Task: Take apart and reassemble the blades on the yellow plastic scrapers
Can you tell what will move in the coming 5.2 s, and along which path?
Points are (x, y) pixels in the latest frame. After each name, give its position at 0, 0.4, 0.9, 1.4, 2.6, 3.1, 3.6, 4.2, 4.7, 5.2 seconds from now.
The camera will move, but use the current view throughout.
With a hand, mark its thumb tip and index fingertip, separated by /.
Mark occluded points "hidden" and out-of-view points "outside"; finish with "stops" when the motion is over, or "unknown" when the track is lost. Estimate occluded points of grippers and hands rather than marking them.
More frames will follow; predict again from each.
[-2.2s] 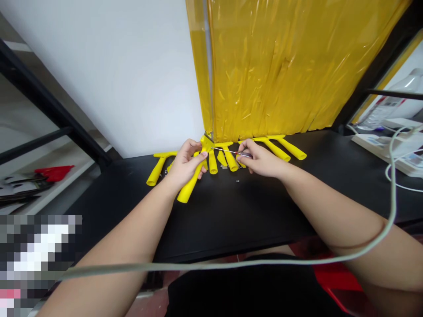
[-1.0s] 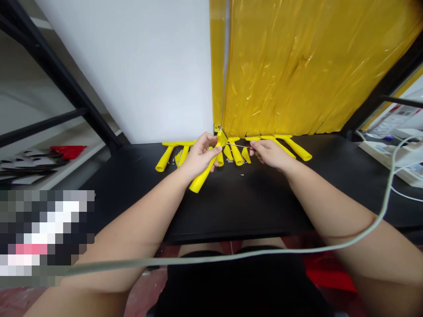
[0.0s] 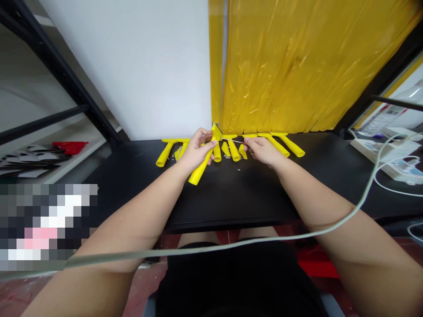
yellow plastic scraper: (204, 159) (205, 160) (204, 159) (185, 141) (212, 170) (212, 171) (206, 161) stops
small screwdriver: (243, 143) (242, 143) (240, 140) (244, 154) hidden hidden (252, 150) (240, 151) (238, 148) (238, 148)
left hand: (219, 142)/(209, 138) (219, 143)/(210, 138) (218, 140)/(207, 136) (193, 126)/(185, 124) (233, 155)/(224, 150) (234, 158)/(228, 153) (219, 146)/(215, 143) (217, 143)/(210, 139) (219, 144)/(212, 140) (220, 146)/(212, 142)
right hand: (240, 139)/(245, 149) (240, 139)/(246, 151) (238, 139)/(246, 149) (243, 159)/(239, 159) (231, 148)/(236, 147) (229, 149)/(240, 147) (248, 137)/(245, 134) (241, 152)/(236, 150) (239, 153)/(244, 152) (239, 153)/(244, 152)

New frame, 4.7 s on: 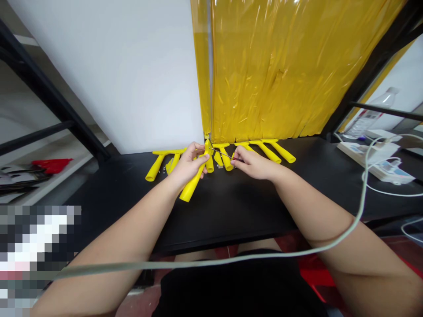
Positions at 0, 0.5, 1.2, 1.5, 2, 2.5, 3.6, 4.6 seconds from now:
right hand: (231, 163)/(237, 162) (232, 163)/(237, 162) (231, 162)/(237, 162) (232, 153)/(236, 162) (231, 153)/(235, 159) (231, 150)/(234, 158) (229, 157)/(234, 155) (224, 156)/(233, 166)

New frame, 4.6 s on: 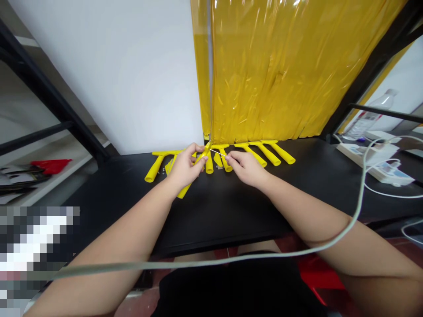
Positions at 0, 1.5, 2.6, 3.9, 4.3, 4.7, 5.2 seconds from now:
yellow plastic scraper: (195, 173) (191, 167) (196, 170) (241, 160) (237, 155) stops
small screwdriver: (225, 157) (229, 184) stops
left hand: (208, 158)/(203, 155) (203, 157)/(201, 150) (202, 150)/(191, 151) (240, 153)/(241, 146) (235, 151)/(237, 146) (243, 164)/(244, 161) (241, 168)/(243, 163)

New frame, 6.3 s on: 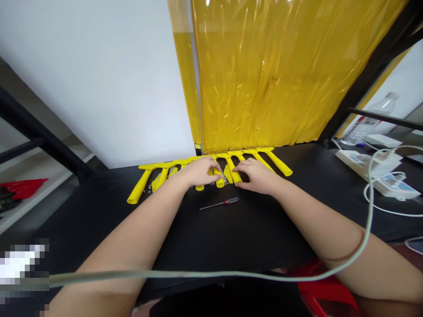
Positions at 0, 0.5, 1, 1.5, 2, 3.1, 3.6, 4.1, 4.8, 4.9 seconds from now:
yellow plastic scraper: (217, 173) (219, 175) (217, 173) (205, 159) (203, 156) (195, 178) (195, 181) (195, 181) stops
small screwdriver: (221, 203) (221, 203) (221, 203) (221, 203) (221, 203) (221, 203) (221, 203) (224, 206) (221, 218) (220, 218)
metal scraper blade: hidden hidden hidden (221, 174) (221, 174) (220, 175) (220, 179) (224, 186) (223, 205) (222, 207)
yellow plastic clamp plate: (228, 174) (228, 174) (228, 174) (228, 174) (228, 174) (229, 179) (229, 178) (234, 185) (235, 203) (235, 204)
left hand: (221, 177)/(220, 174) (225, 172)/(222, 174) (223, 176)/(221, 174) (210, 159)/(209, 158) (204, 169)/(208, 165) (194, 192)/(201, 185) (194, 193)/(201, 186) (194, 194)/(202, 187) (194, 197)/(203, 190) (195, 198)/(203, 190)
right hand: (237, 184)/(232, 173) (237, 184)/(232, 174) (237, 183)/(233, 174) (237, 183)/(232, 175) (234, 183)/(231, 176) (235, 184)/(222, 183) (233, 192)/(225, 194) (236, 200)/(231, 203) (243, 219)/(241, 226) (245, 219)/(241, 227)

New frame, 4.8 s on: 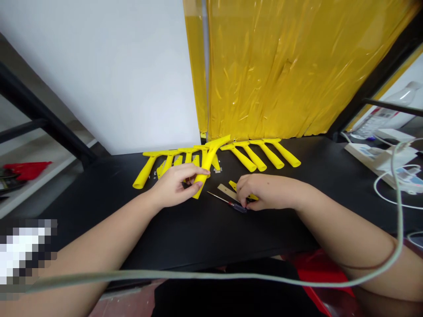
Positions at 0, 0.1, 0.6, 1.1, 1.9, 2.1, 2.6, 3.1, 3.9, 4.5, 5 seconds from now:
yellow plastic scraper: (207, 164) (207, 164) (208, 163) (208, 158) (205, 156) (197, 149) (200, 153) (200, 153) (201, 154) (201, 157) (205, 161)
metal scraper blade: (229, 192) (228, 194) (230, 198) (227, 196) (228, 185) (235, 174) (235, 172) (238, 165) (240, 165) (247, 165) (241, 153)
left hand: (200, 182)/(209, 176) (200, 183)/(209, 176) (200, 183)/(210, 176) (199, 179)/(209, 173) (196, 176)/(205, 169) (190, 170)/(198, 163) (184, 169)/(191, 164) (191, 163)/(190, 157) (190, 163)/(191, 157) (192, 165)/(194, 159) (196, 168)/(199, 164)
right hand: (249, 206)/(247, 213) (251, 206)/(247, 214) (236, 194)/(231, 191) (234, 201)/(231, 199) (229, 189)/(227, 185) (233, 176)/(238, 173) (232, 175)/(235, 167) (235, 169)/(239, 164) (237, 169)/(239, 158) (241, 162)/(246, 153) (247, 152)/(254, 150)

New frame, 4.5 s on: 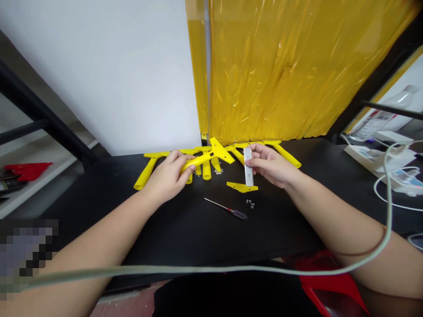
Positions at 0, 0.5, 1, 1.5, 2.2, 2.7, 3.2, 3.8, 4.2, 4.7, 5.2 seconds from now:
yellow plastic scraper: (203, 158) (206, 162) (213, 168) (220, 174) (228, 163) (211, 171) (214, 169) (217, 173) (215, 174) stops
metal scraper blade: (249, 166) (242, 154) (242, 155) (238, 160) (254, 150) (231, 151) (228, 163) (229, 168) (226, 171) (228, 172) (228, 174)
yellow plastic clamp plate: (242, 188) (242, 188) (242, 188) (242, 188) (242, 188) (242, 188) (242, 188) (242, 188) (241, 186) (238, 167) (230, 174)
smartphone: (20, 251) (20, 251) (20, 251) (20, 251) (5, 265) outside stops
left hand: (193, 166)/(195, 160) (197, 169)/(200, 165) (200, 172)/(206, 172) (213, 177)/(216, 174) unknown
right hand: (243, 163)/(247, 154) (248, 153)/(255, 151) (242, 158)/(245, 150) (235, 163)/(238, 157) (251, 152)/(252, 148) (231, 154)/(233, 150) (228, 164)/(231, 161) (233, 172)/(235, 170) (245, 192)/(241, 185) (235, 172)/(242, 166) (228, 178)/(236, 169)

